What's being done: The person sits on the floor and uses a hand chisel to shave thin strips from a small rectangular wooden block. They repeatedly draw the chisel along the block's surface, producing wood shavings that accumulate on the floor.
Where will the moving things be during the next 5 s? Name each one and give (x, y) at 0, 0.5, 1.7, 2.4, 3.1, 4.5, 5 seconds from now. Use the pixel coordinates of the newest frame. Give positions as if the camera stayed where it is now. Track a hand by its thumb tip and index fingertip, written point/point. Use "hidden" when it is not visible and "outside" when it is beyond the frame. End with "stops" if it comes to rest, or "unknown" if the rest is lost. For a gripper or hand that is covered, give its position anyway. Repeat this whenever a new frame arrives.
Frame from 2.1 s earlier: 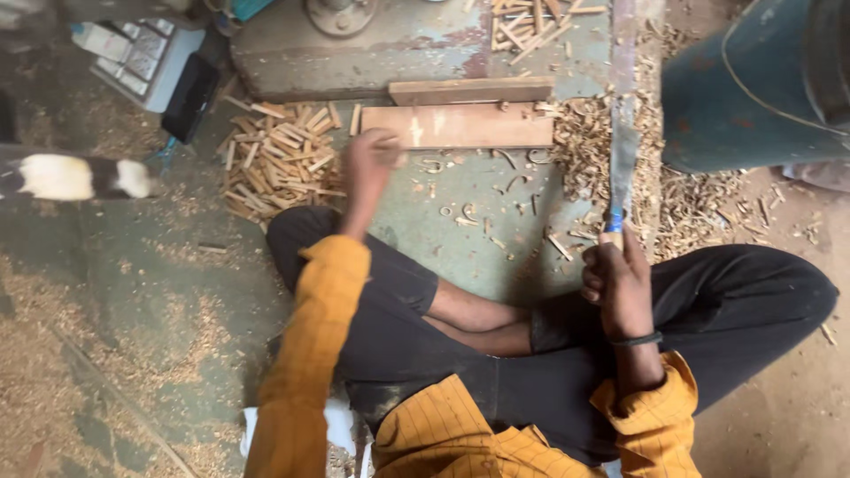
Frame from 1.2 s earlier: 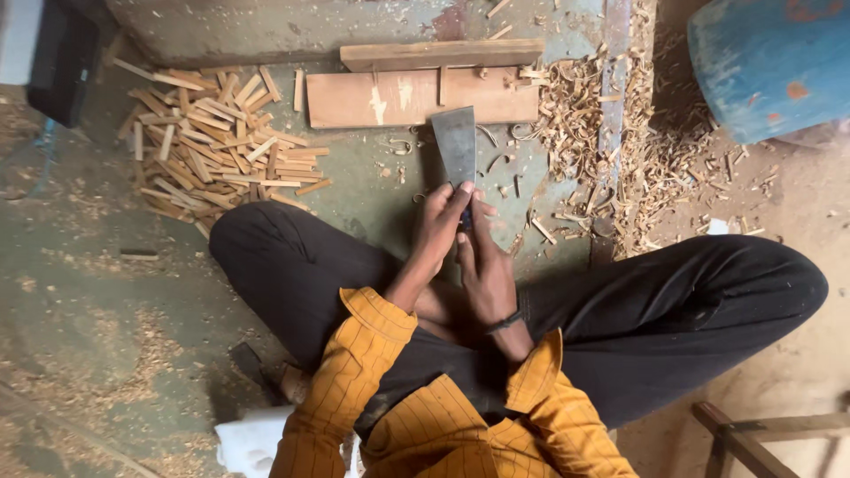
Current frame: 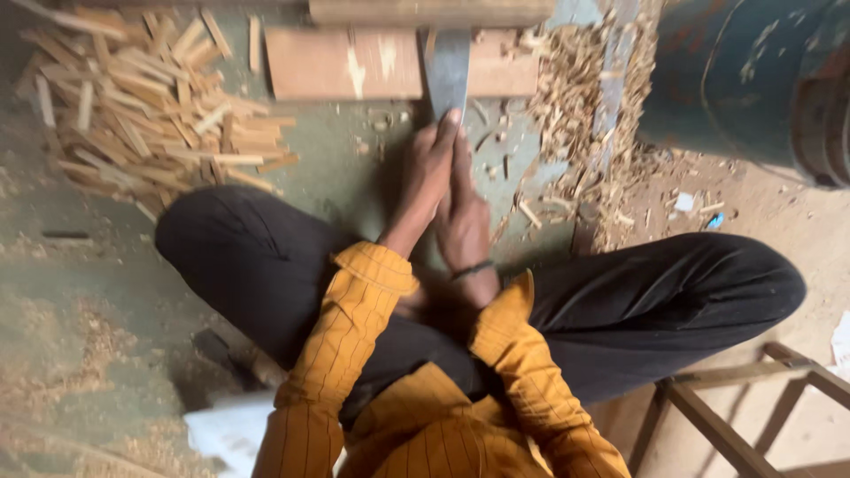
wide-blade chisel with blue collar: (449, 90) (507, 191) (500, 169) (462, 145) (462, 144) (590, 184) (569, 178)
flat pinkish wooden board: (402, 64) (402, 64) (400, 57) (403, 54) (401, 52) (398, 41) (398, 41)
small thin wooden stick: (430, 44) (430, 44) (430, 44) (430, 44) (430, 44) (419, 36) (411, 34)
left hand: (450, 125)/(456, 153) (483, 155)/(480, 170) (420, 112)/(389, 54) (422, 91)/(374, 61) (421, 91)/(375, 62) (396, 35)/(387, 20) (397, 14)/(395, 14)
right hand: (440, 200)/(463, 150) (499, 223)/(515, 172) (493, 238)/(518, 190) (463, 222)/(485, 171) (461, 220)/(485, 170) (559, 240)/(552, 232) (542, 244)/(533, 235)

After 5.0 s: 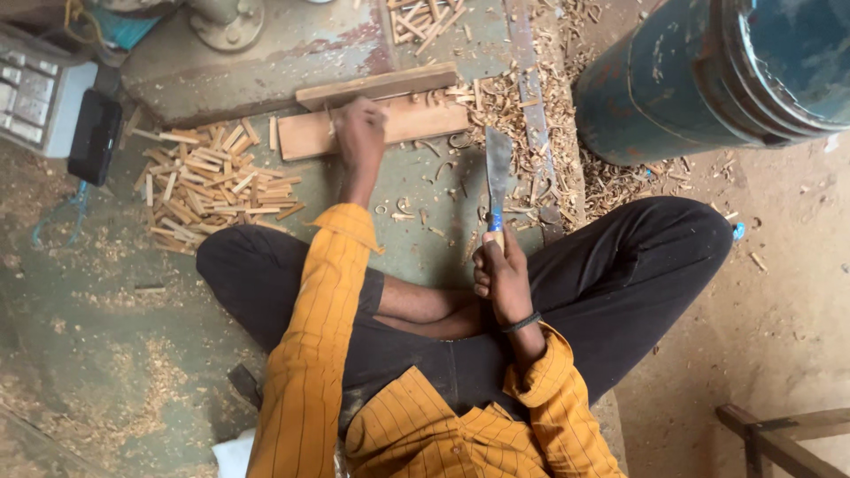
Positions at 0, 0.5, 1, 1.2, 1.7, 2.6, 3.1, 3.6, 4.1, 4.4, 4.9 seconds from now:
wide-blade chisel with blue collar: (497, 186) (490, 188) (481, 188) (471, 183) (412, 169) (402, 133) (417, 156) (410, 155) (402, 130) (426, 171) (489, 167)
left hand: (379, 112)/(377, 111) (370, 123)/(371, 121) (380, 118)/(376, 120) (378, 110)/(373, 109) (409, 173)/(423, 191) (409, 154)/(421, 173) (422, 166)/(435, 188) (418, 169)/(429, 186) (409, 137)/(418, 156) (389, 140)/(400, 150) (373, 116)/(381, 109)
right hand: (487, 237)/(483, 234) (479, 239)/(476, 233) (473, 243)/(475, 227) (465, 241)/(477, 214) (419, 228)/(431, 188) (401, 205)/(420, 163) (418, 229)/(434, 183) (414, 226)/(425, 181) (402, 194)/(419, 154) (435, 202)/(416, 187) (480, 229)/(479, 216)

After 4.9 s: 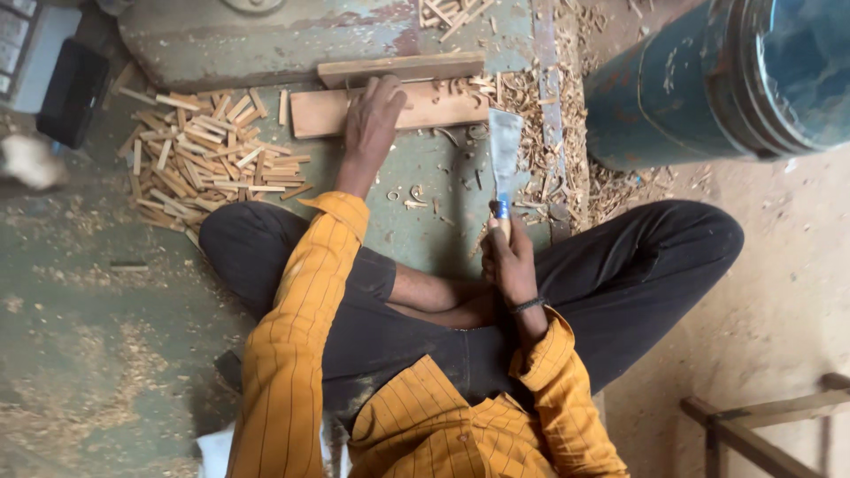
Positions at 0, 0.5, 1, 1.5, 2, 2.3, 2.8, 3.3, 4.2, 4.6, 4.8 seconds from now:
wide-blade chisel with blue collar: (503, 166) (480, 179) (424, 157) (419, 126) (520, 158) (563, 162) (561, 166) (559, 166) (538, 169) (490, 176) (470, 167)
small thin wooden stick: (401, 96) (396, 96) (403, 100) (403, 100) (404, 93) (431, 61) hidden hidden hidden hidden hidden
left hand: (391, 108)/(400, 101) (405, 99)/(400, 93) (423, 172)/(432, 197) (423, 147)/(430, 168) (402, 104)/(390, 103) (430, 64)/(418, 53) (228, 104)/(221, 90) (172, 113)/(158, 113) (397, 95)/(394, 90) (397, 106)/(386, 105) (408, 141)/(388, 154)
right hand: (492, 224)/(490, 211) (472, 234)/(477, 215) (431, 217)/(446, 176) (416, 194)/(437, 155) (518, 229)/(511, 224) (549, 222)/(540, 204) (549, 219)/(543, 214) (551, 218)/(541, 207) (527, 231)/(521, 215) (494, 236)/(515, 193) (481, 233)/(493, 192)

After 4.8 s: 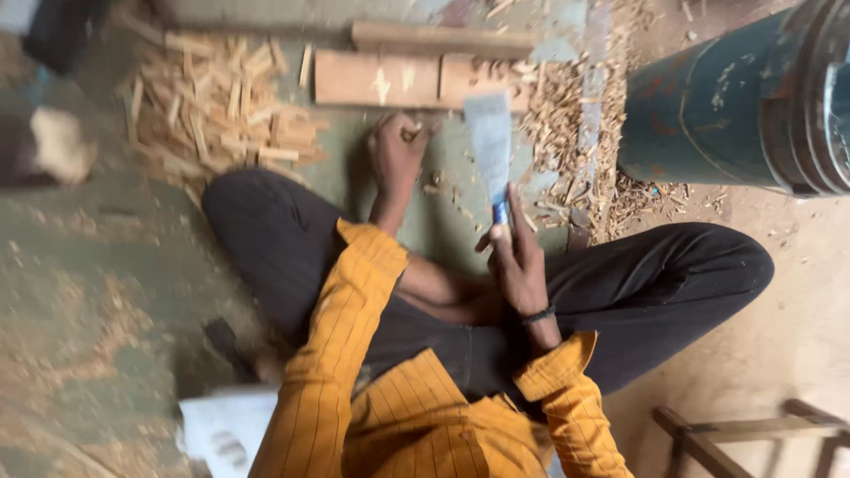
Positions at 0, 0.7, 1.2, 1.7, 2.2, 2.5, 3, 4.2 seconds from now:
wide-blade chisel with blue collar: (494, 162) (466, 154) (465, 153) (474, 146) (468, 153) (470, 153) (467, 151) (459, 115)
left hand: (431, 123)/(409, 134) (437, 116)/(418, 124) (435, 112)/(418, 125) (441, 112)/(419, 124) (439, 104)/(426, 120) (444, 100)/(438, 119) stops
right hand: (495, 230)/(512, 190) (470, 208)/(484, 173) (468, 203)/(482, 168) (474, 201)/(488, 167) (470, 207)/(485, 172) (472, 207)/(486, 172) (468, 204)/(485, 168) (461, 170)/(471, 138)

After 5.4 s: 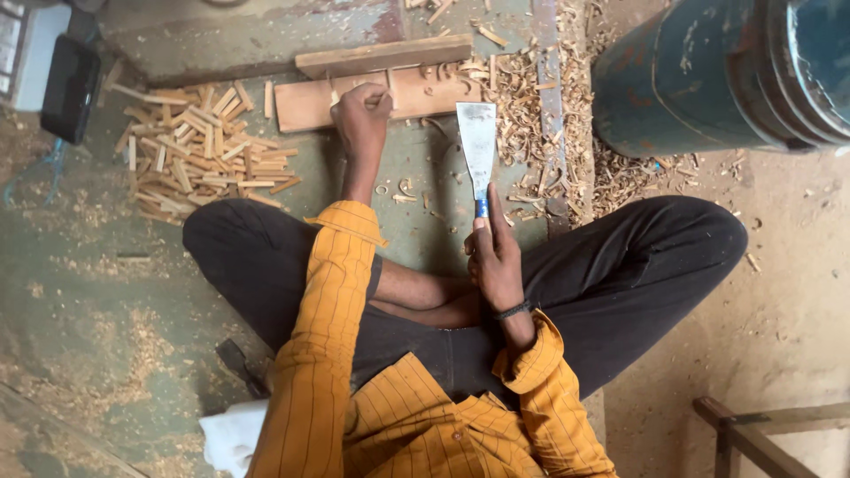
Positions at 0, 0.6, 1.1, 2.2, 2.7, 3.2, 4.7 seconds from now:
wide-blade chisel with blue collar: (478, 162) (436, 151) (428, 148) (415, 120) (474, 154) (449, 146) (433, 122)
left hand: (389, 95)/(385, 91) (404, 112)/(383, 121) (400, 114)/(381, 129) (393, 115)/(380, 116) (404, 108)/(408, 95) (415, 138)/(405, 117) (408, 158)/(402, 116)
right hand: (479, 224)/(494, 187) (448, 209)/(458, 170) (441, 203)/(451, 165) (433, 179)/(436, 145) (478, 212)/(491, 176) (459, 205)/(469, 168) (442, 180)/(450, 148)

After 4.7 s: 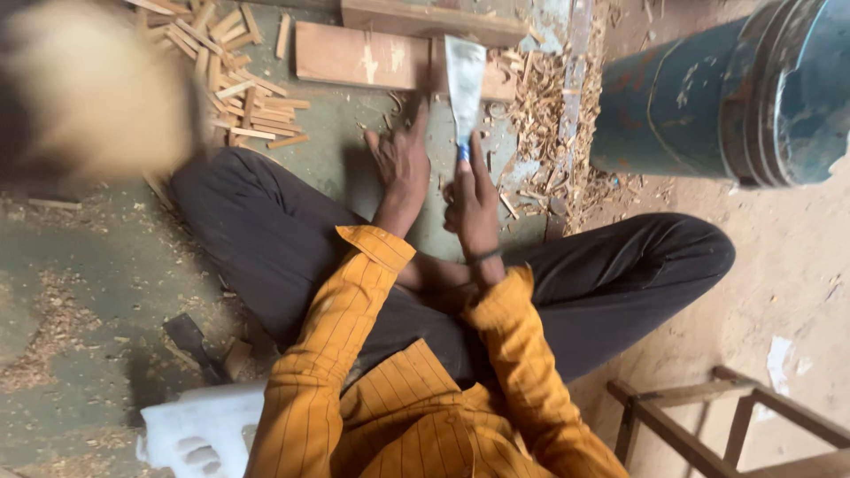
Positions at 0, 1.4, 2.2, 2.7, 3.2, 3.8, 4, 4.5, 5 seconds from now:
wide-blade chisel with blue collar: (464, 106) (522, 144) (512, 149) (474, 129) (453, 130) (448, 129) (448, 126) (446, 121) (441, 100)
left hand: (412, 136)/(420, 91) (419, 112)/(421, 71) (414, 66)/(412, 59) (426, 121)/(427, 85) (409, 143)/(424, 90) (415, 152)/(424, 108) (414, 149)/(425, 107) (413, 151)/(423, 107) (412, 127)/(422, 98)
right hand: (464, 166)/(472, 135) (523, 204)/(531, 170) (508, 211)/(519, 175) (471, 189)/(486, 151) (460, 184)/(473, 147) (453, 183)/(466, 146) (453, 183)/(467, 147) (451, 174)/(467, 139) (451, 156)/(460, 123)

